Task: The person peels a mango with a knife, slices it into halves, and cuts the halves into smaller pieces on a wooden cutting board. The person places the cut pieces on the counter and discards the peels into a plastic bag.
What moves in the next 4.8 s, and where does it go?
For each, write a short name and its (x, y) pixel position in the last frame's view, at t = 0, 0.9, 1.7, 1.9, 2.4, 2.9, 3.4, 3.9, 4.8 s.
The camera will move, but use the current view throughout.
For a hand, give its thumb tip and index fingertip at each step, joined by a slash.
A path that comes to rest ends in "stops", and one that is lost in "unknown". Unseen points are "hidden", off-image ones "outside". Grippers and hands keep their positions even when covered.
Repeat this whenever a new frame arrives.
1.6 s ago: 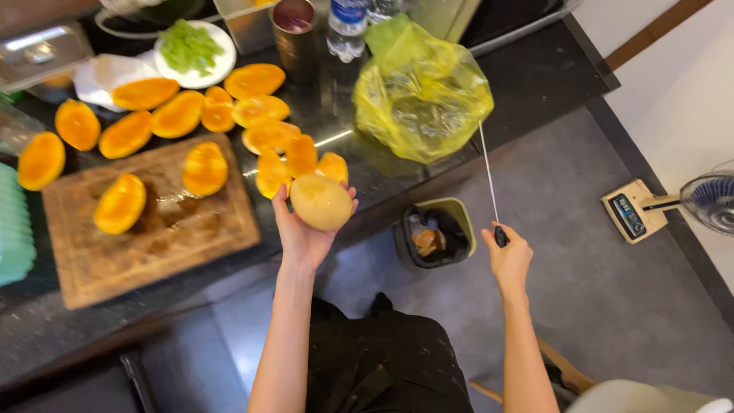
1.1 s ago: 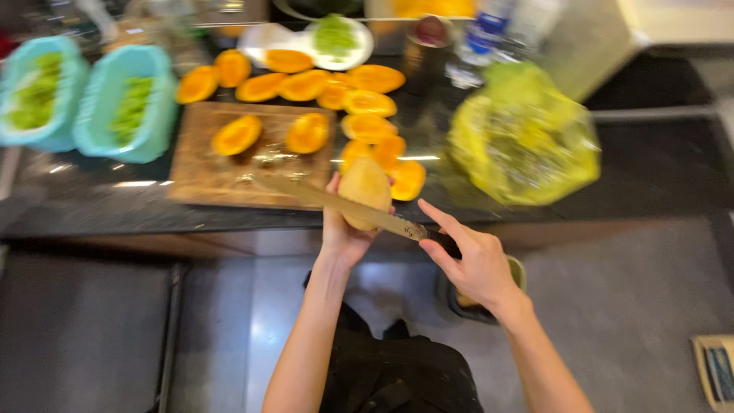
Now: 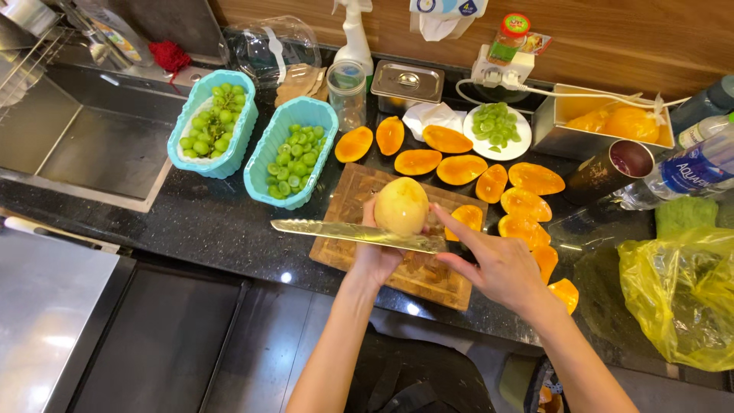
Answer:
long serrated knife: (373, 236) (369, 220) (377, 217) (369, 208) (370, 203) (368, 198) (398, 155) (479, 169) (400, 225)
whole yellow mango: (401, 208) (405, 214) (409, 234) (408, 233) (401, 229) (390, 229) (407, 279) (350, 186) (390, 214)
left hand: (375, 195)/(411, 194) (374, 204)/(398, 196) (369, 213)/(402, 198) (373, 211)/(406, 194) (366, 214)/(405, 209) (338, 211)/(400, 200) (383, 289)/(419, 265) (370, 198)/(331, 186) (362, 191)/(403, 192)
right hand: (437, 261)/(436, 206) (440, 252)/(447, 203) (462, 270)/(469, 216) (449, 258)/(454, 206) (450, 251)/(458, 199) (442, 239)/(453, 186) (443, 196)/(466, 152) (487, 220)/(463, 232) (442, 261)/(443, 224)

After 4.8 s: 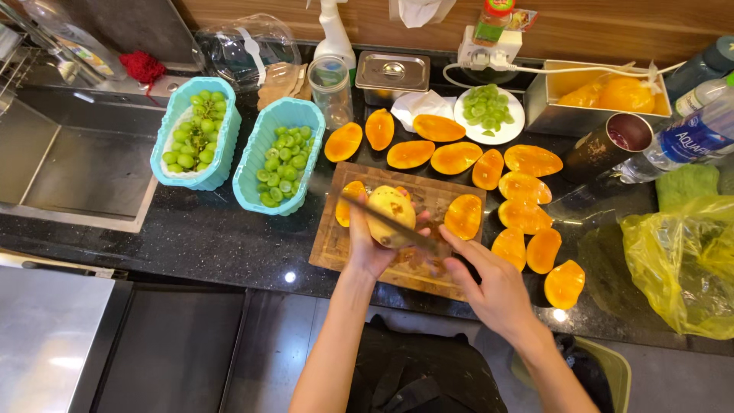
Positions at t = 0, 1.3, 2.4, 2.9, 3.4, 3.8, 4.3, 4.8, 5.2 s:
long serrated knife: (401, 229) (380, 218) (424, 230) (390, 212) (497, 157) (620, 258) outside outside (722, 303)
whole yellow mango: (390, 216) (417, 224) (400, 237) (410, 241) (463, 277) (424, 219) (609, 393) hidden hidden
left hand: (361, 195)/(402, 192) (395, 202)/(417, 187) (381, 207)/(423, 194) (378, 245)/(427, 210) (464, 307)/(459, 268) (444, 241)/(407, 213) (630, 395)/(582, 390) (665, 396)/(640, 377) (560, 409)/(542, 391)
right hand: (447, 263)/(446, 225) (445, 261)/(454, 207) (473, 266)/(484, 212) (470, 257)/(492, 204) (520, 212)/(558, 177) (631, 315)/(653, 305) outside outside (664, 293)/(676, 292)

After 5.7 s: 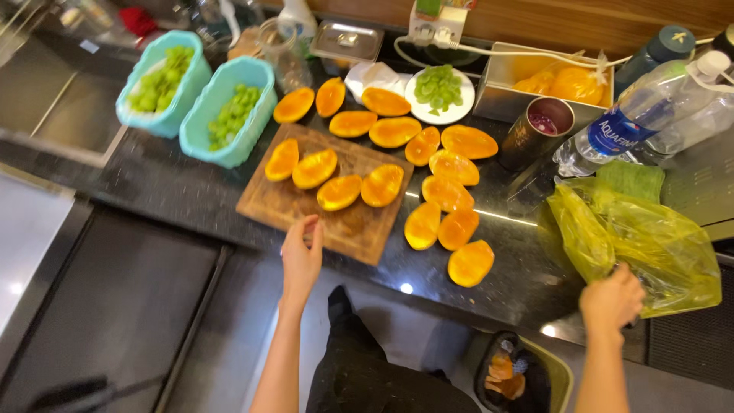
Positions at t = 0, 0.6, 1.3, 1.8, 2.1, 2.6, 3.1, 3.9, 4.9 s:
long serrated knife: (597, 262) (578, 229) (529, 206) (416, 161) (392, 138) (402, 162) (487, 157) (520, 137) (353, 194)
mango half: (314, 169) (314, 169) (314, 169) (314, 169) (314, 169) (314, 169) (328, 165) (490, 131) (490, 131)
mango half: (382, 185) (382, 185) (382, 185) (382, 185) (391, 176) (398, 187) (505, 186) (517, 184) (508, 196)
mango half: (282, 159) (282, 159) (282, 159) (282, 159) (282, 159) (282, 159) (282, 159) (282, 159) (310, 185)
mango half: (339, 192) (339, 192) (339, 192) (357, 192) (345, 140) (360, 92) (358, 99) stops
left hand: (319, 229)/(315, 220) (442, 232)/(453, 222) (370, 176)/(355, 162) (355, 212)/(350, 178) (345, 158)/(337, 128) (365, 107)/(356, 73) (333, 183)/(330, 141) (437, 126)/(447, 109) (303, 203)/(313, 167)
right hand: (600, 276)/(619, 270) (566, 274)/(585, 287) (516, 257)/(512, 256) (401, 200)/(424, 199) (369, 178)/(421, 163) (382, 189)/(431, 175) (488, 192)/(534, 166) (499, 178)/(502, 174) (342, 230)/(345, 237)

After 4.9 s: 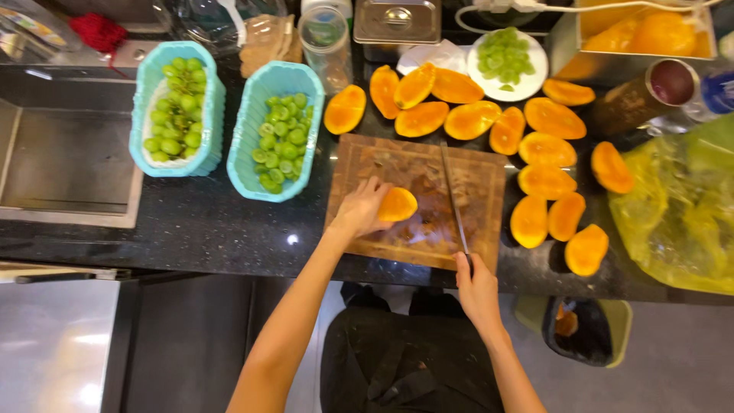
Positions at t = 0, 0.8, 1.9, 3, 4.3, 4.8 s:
long serrated knife: (456, 209) (448, 191) (468, 227) (459, 225) (474, 227) (506, 198)
mango half: (395, 205) (453, 210) (448, 214) (442, 210) (471, 204) (471, 204)
triangular mango end piece: hidden hidden hidden hidden (406, 213) (388, 213)
left hand: (392, 227)/(393, 184) (461, 229)/(438, 199) (457, 228)/(434, 198) (443, 227)/(422, 199) (413, 222)/(390, 203) (466, 217)/(430, 194)
right hand: (462, 255)/(458, 257) (481, 223)/(490, 231) (497, 259)/(511, 269) (496, 259)/(510, 265) (516, 266)/(516, 280) (523, 254)/(516, 242)

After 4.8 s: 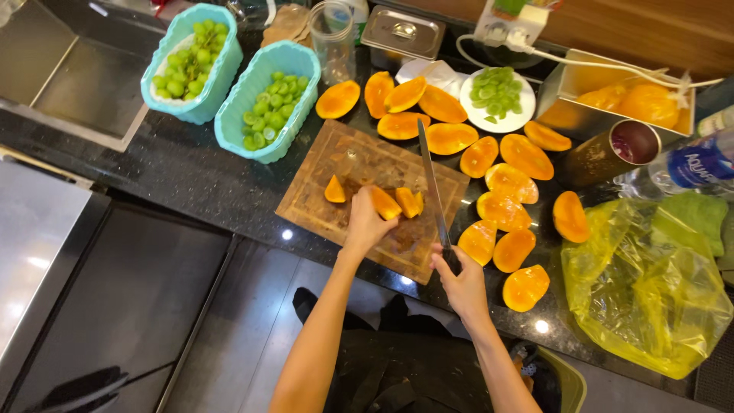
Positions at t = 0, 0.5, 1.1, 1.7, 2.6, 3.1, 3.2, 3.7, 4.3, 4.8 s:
long serrated knife: (436, 201) (335, 228) (336, 228) (330, 222) (321, 208) (382, 201) (396, 207) (403, 228) stops
thick mango slice: (384, 203) (383, 210) (385, 219) (391, 232) (380, 246) (395, 243) (385, 225) (381, 199) stops
strip of mango peel: hidden hidden hidden hidden (394, 250) (410, 237) (428, 231) (416, 264) (406, 252) (411, 257)
left hand: (403, 215)/(376, 185) (359, 184)/(375, 193) (362, 193)/(376, 202) (365, 195)/(383, 212) (320, 199)/(383, 237) (401, 255)/(400, 232) (395, 232)/(387, 213) (379, 212)/(376, 196) (375, 213)/(377, 198) (371, 209)/(371, 199)
right hand: (436, 256)/(436, 245) (401, 265)/(399, 232) (414, 260)/(406, 231) (423, 261)/(416, 228) (412, 251)/(403, 222) (429, 245)/(431, 232) (444, 241)/(442, 231) (436, 274)/(436, 273) (423, 268)/(425, 267) (430, 273)/(431, 272)

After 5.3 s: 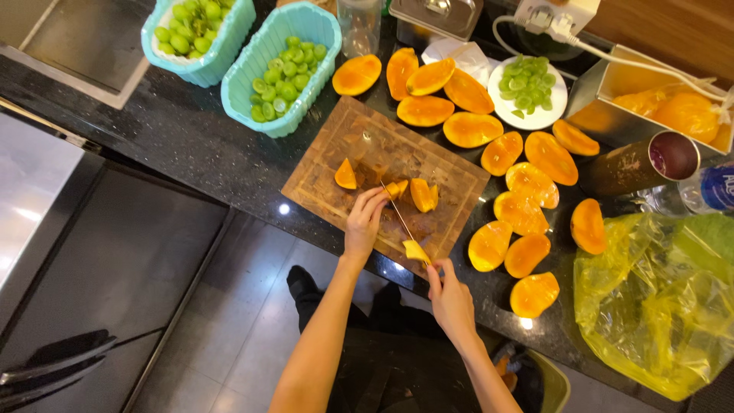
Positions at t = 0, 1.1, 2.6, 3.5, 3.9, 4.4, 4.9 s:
long serrated knife: (405, 226) (418, 225) (453, 254) outside (664, 267) (484, 217) (511, 236)
thick mango slice: (392, 190) (392, 195) (374, 177) (388, 175) stops
strip of mango peel: (415, 251) (422, 248) (459, 276) (679, 286) (662, 288) stops
left hand: (384, 203)/(385, 194) (397, 204)/(391, 183) (388, 201)/(385, 188) (658, 290)/(685, 266) (454, 232)/(455, 218) (372, 200)/(384, 178) (443, 210)/(415, 180)
right hand: (431, 272)/(435, 272) (437, 269)/(435, 269) (475, 296)/(478, 291) outside/(720, 380) (627, 319)/(607, 306) (487, 277)/(477, 270) (508, 295)/(499, 286)

